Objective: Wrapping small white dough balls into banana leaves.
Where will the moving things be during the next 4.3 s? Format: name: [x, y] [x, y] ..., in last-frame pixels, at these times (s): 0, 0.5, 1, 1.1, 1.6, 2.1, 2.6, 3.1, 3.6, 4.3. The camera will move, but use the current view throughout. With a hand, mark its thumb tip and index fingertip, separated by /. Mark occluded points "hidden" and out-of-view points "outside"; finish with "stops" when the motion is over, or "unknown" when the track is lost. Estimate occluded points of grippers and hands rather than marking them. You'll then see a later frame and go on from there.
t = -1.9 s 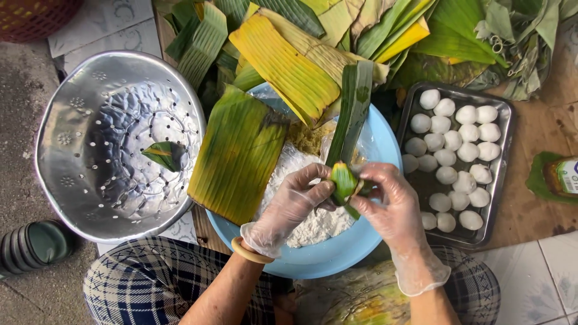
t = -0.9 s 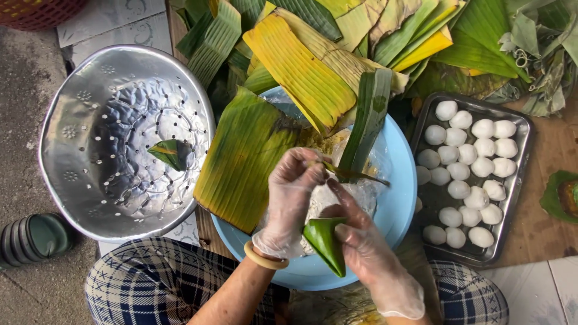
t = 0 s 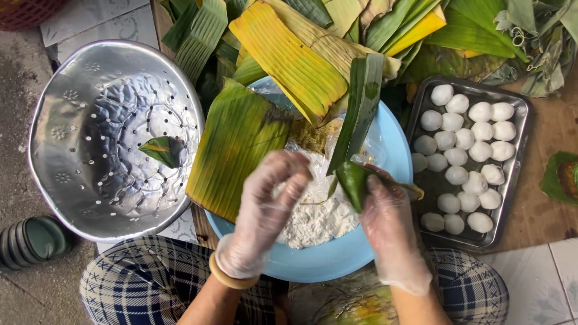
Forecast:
small folded banana leaf parcel: [353, 182] [349, 181] [341, 197] [342, 199] [343, 203] [347, 220] [337, 205] [339, 199] [340, 198] [332, 202]
thin yellow-brown leaf tying strip: [397, 185] [392, 186] [364, 203] [358, 204] [355, 177] [365, 178] [356, 206] hidden hidden hidden
left hand: [317, 182]/[320, 171] [332, 203]/[330, 201] [354, 212]/[344, 209] [355, 210]/[344, 209] [350, 205]/[341, 204] [346, 231]/[341, 223] [344, 201]/[337, 204] [331, 197]/[349, 186] [339, 203]/[350, 192] [340, 214]/[345, 191]
right hand: [364, 182]/[362, 168] [363, 179]/[363, 165] [344, 191]/[339, 169] [350, 196]/[340, 172] [353, 194]/[363, 179] [349, 194]/[351, 186] [345, 202]/[349, 194] [343, 199]/[348, 187] [347, 203]/[351, 189] [347, 209]/[355, 196]

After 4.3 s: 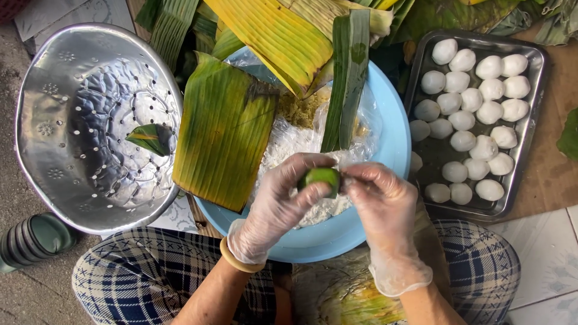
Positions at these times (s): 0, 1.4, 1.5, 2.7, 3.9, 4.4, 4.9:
small folded banana leaf parcel: [322, 181] [333, 184] [331, 182] [326, 180] [326, 195] [323, 187] [325, 183]
thin yellow-brown leaf tying strip: hidden [362, 193] [360, 193] [349, 192] hidden hidden [340, 199]
left hand: [331, 194]/[335, 168] [322, 197]/[336, 162] [324, 202]/[337, 162] [317, 171]/[317, 172] [324, 176]/[334, 165] [318, 181]/[322, 160] [316, 168]/[328, 155]
right hand: [341, 186]/[349, 172] [352, 173]/[351, 178] [352, 173]/[352, 178] [341, 178]/[340, 181] [336, 193]/[335, 183] [345, 185]/[339, 173] [340, 187]/[338, 183]

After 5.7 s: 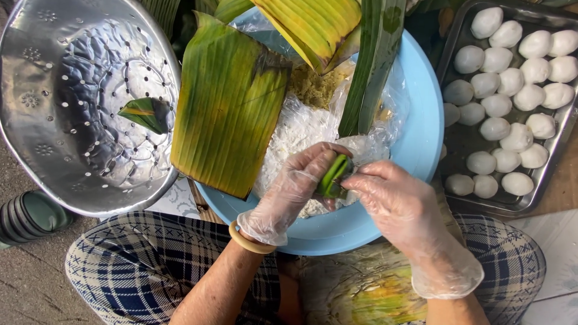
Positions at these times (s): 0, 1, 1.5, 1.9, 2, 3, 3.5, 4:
small folded banana leaf parcel: [334, 176] [335, 182] [333, 178] [341, 177] [341, 176] [322, 178] [281, 198] [293, 206]
left hand: [330, 148]/[348, 151] [337, 159]/[343, 173] [338, 156]/[344, 166] [335, 159]/[346, 177] [335, 159]/[345, 180] [310, 167]/[330, 170] [265, 194]/[287, 185] [279, 199]/[302, 200]
right hand: [350, 196]/[346, 179] [342, 188]/[341, 190] [340, 190]/[338, 187] [349, 193]/[346, 189] [348, 190]/[348, 183] [353, 180]/[356, 170] [288, 217]/[281, 211] [301, 214]/[297, 210]

